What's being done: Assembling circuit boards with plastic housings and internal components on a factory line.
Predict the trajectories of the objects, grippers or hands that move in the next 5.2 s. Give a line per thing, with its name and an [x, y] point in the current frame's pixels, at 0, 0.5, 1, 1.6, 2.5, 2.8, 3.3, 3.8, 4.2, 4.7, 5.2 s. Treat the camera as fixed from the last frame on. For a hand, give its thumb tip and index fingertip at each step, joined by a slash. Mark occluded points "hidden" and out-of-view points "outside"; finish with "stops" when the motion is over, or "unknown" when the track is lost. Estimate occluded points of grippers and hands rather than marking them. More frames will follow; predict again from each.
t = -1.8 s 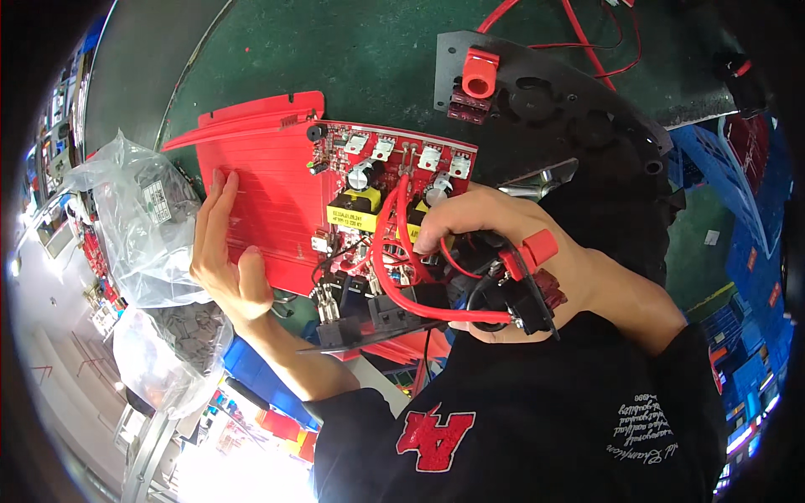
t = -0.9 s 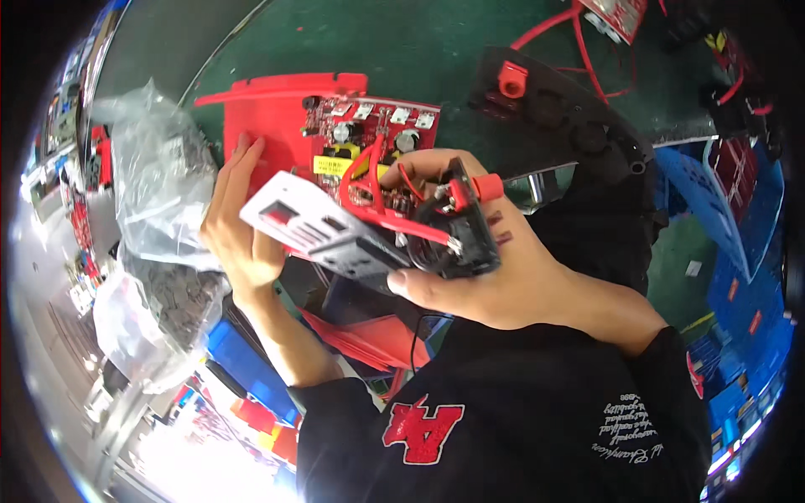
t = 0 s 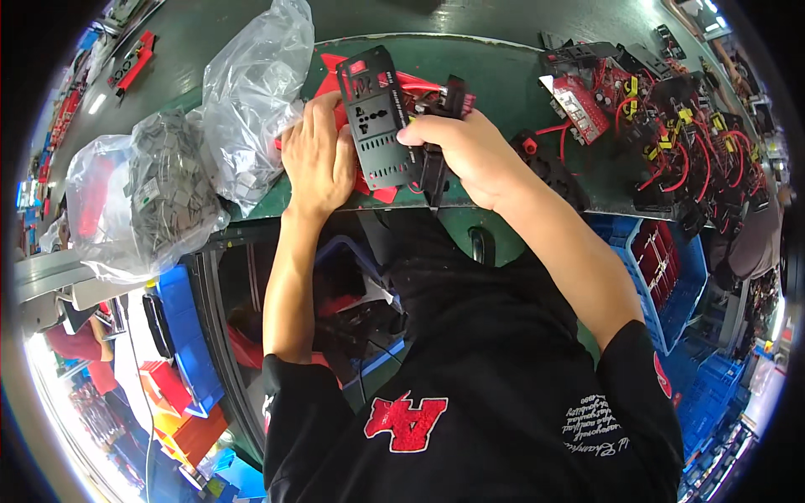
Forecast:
red ribbed housing: [346, 126] [352, 117] [364, 73] outside outside stops
red circuit board with black end panels: [402, 119] [392, 108] [404, 68] outside outside stops
red circuit board with black end panels: hidden outside outside hidden [403, 168] [399, 170] [396, 167] [623, 274] [608, 364] [642, 372] [655, 356]
red ribbed housing: hidden hidden hidden hidden hidden hidden hidden hidden [676, 277] [675, 281] [674, 321]
left hand: [347, 126]/[339, 93] [350, 152]/[321, 159] [391, 99]/[416, 115] outside [297, 180]/[298, 162] [363, 133]/[326, 131] [316, 126]/[328, 135] [593, 288]/[570, 236] [651, 292]/[638, 289] [660, 262]/[659, 263] [615, 309]/[625, 311]
right hand: [410, 129]/[400, 126] [440, 126]/[483, 92] outside unknown

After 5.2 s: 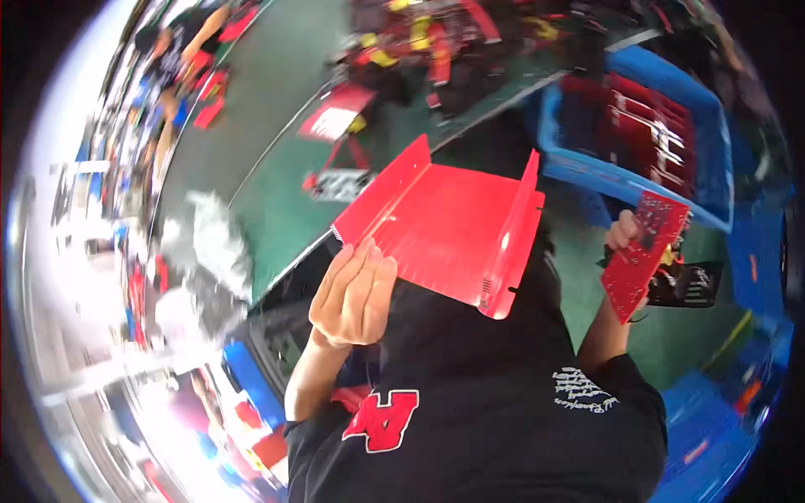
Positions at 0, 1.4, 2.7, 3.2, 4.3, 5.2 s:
red circuit board with black end panels: [652, 258] [331, 225] [333, 250] [341, 256] [345, 245] [349, 247]
red ribbed housing: [443, 229] [275, 242] [268, 238] [281, 242] stops
left hand: [383, 258]/[388, 255] [311, 271]/[289, 276] [268, 230]/[257, 216] [287, 291]/[282, 279] [293, 290]/[282, 278] [288, 290]/[276, 273]
right hand: [657, 226]/[633, 229] [364, 229]/[353, 202] [364, 259]/[363, 237] [362, 266]/[371, 250] [347, 265]/[375, 242] [357, 272]/[372, 246]

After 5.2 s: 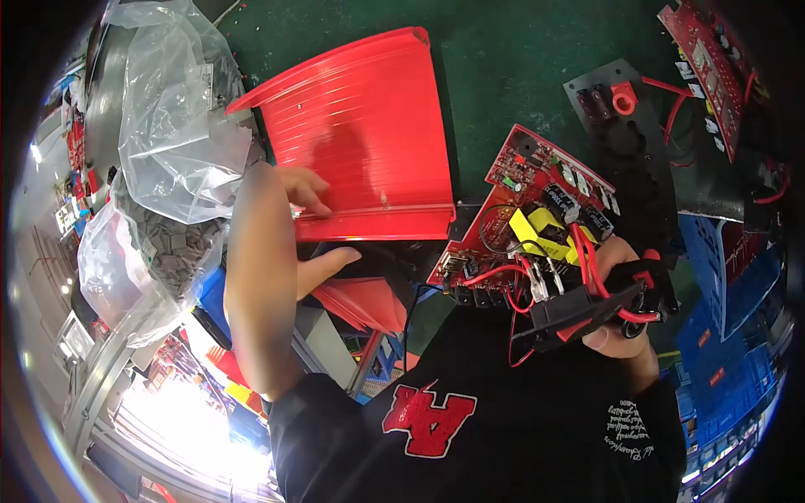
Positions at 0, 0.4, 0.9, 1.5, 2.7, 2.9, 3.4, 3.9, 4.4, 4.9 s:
red circuit board with black end panels: [535, 233] [541, 230] [545, 304] [537, 280] [618, 204] [620, 202] [611, 193] outside [287, 221] [284, 104]
red ribbed housing: [362, 141] [374, 202] [401, 245] [396, 245] [375, 123] [370, 118] [368, 116] [276, 185] [206, 462] [214, 290]
left hand: [346, 245]/[321, 209] [299, 184]/[287, 212] [296, 185]/[279, 207] [296, 188]/[281, 210] [307, 210]/[295, 205] [305, 213]/[290, 209] [301, 211]/[294, 206] [320, 201]/[316, 187] [303, 160]/[255, 160] [339, 99]/[358, 100]
right hand: [586, 344]/[593, 278] [552, 310]/[577, 249] [521, 288]/[537, 232] [530, 292]/[541, 232] [491, 316]/[520, 229] [492, 311]/[516, 226] [494, 302]/[509, 236] [405, 235]/[416, 166] [352, 84]/[366, 92] [465, 92]/[514, 10]

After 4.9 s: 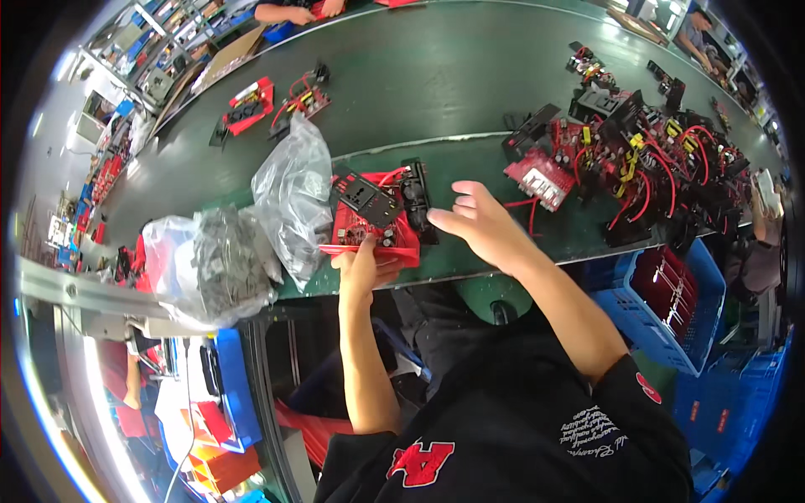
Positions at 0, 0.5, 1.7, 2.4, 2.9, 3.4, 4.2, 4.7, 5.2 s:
red circuit board with black end panels: [377, 207] [429, 43] [409, 6] [409, 6] [409, 6] [409, 6] [409, 6] hidden hidden
red ribbed housing: [367, 224] [418, 69] [388, 23] stops
red circuit board with black end panels: [306, 99] [306, 99] [288, 103] [454, 85] [392, 212] [393, 205] [507, 210] [636, 395] [600, 415]
clear plastic bag, partly filled with small parts: [294, 199] [294, 199] [311, 210] [301, 220] stops
left hand: [375, 234]/[380, 242] [418, 73]/[419, 78] [345, 269]/[340, 255] [352, 149]/[381, 136] [372, 240]/[369, 241] [400, 209]/[345, 209] [540, 223]/[528, 202] [657, 297]/[652, 291] [647, 308]/[647, 308]
right hand: [438, 213]/[458, 190] [580, 246]/[587, 215] [276, 105]/[282, 105] outside [413, 142]/[422, 158] [404, 227]/[420, 201] [567, 304]/[552, 237] [670, 419]/[655, 412] [629, 430]/[623, 428]

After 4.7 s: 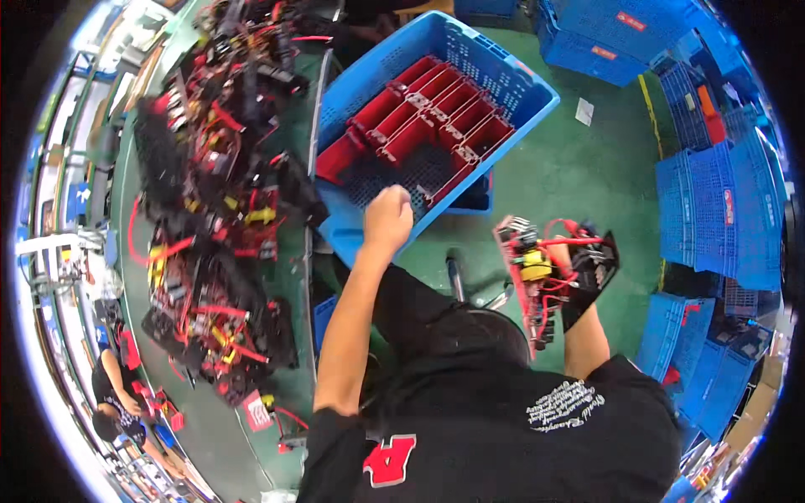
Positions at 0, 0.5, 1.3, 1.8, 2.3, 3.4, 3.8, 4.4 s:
red circuit board with black end panels: [535, 277] [554, 276] [354, 374] [317, 446] [301, 444] [320, 453] [330, 461] [325, 469]
red ribbed housing: hidden [448, 166] [322, 480] [314, 476] [321, 470] [313, 465] [313, 474] [319, 473]
left hand: [414, 197]/[406, 196] [435, 187]/[436, 183] [339, 474]/[324, 475] [325, 484]/[331, 492] [331, 496]/[341, 489] [336, 496]/[322, 487] [321, 491]/[302, 481] [329, 488]/[307, 471]
right hand: [602, 231]/[573, 262] [593, 248]/[587, 251] [336, 370]/[343, 405] [338, 442]/[327, 428] [338, 458]/[316, 433] [372, 451]/[362, 454] [385, 471]/[362, 448] [381, 478]/[356, 460]

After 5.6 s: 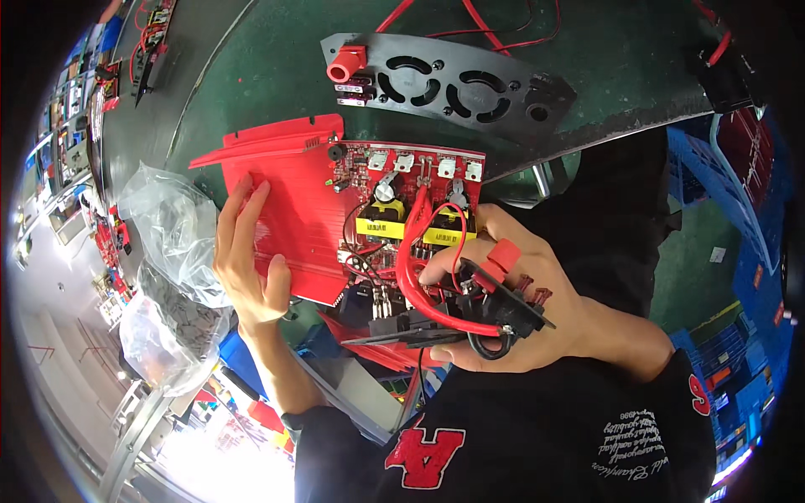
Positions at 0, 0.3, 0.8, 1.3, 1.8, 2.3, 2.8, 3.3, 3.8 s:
red circuit board with black end panels: [409, 214] [400, 209] [140, 501] [137, 350] [143, 19] hidden hidden hidden hidden
red ribbed housing: [289, 205] [289, 204] [206, 284] [183, 280] [119, 74] hidden hidden hidden hidden
left hand: [279, 259]/[265, 185] [283, 259]/[267, 185] [274, 241]/[248, 247] [277, 192]/[295, 177] [227, 23]/[251, 18] outside/[170, 9] [116, 100]/[122, 110] unknown
right hand: [452, 352]/[431, 263] [443, 347]/[428, 259] [348, 274]/[369, 211] [231, 186]/[257, 138] unknown

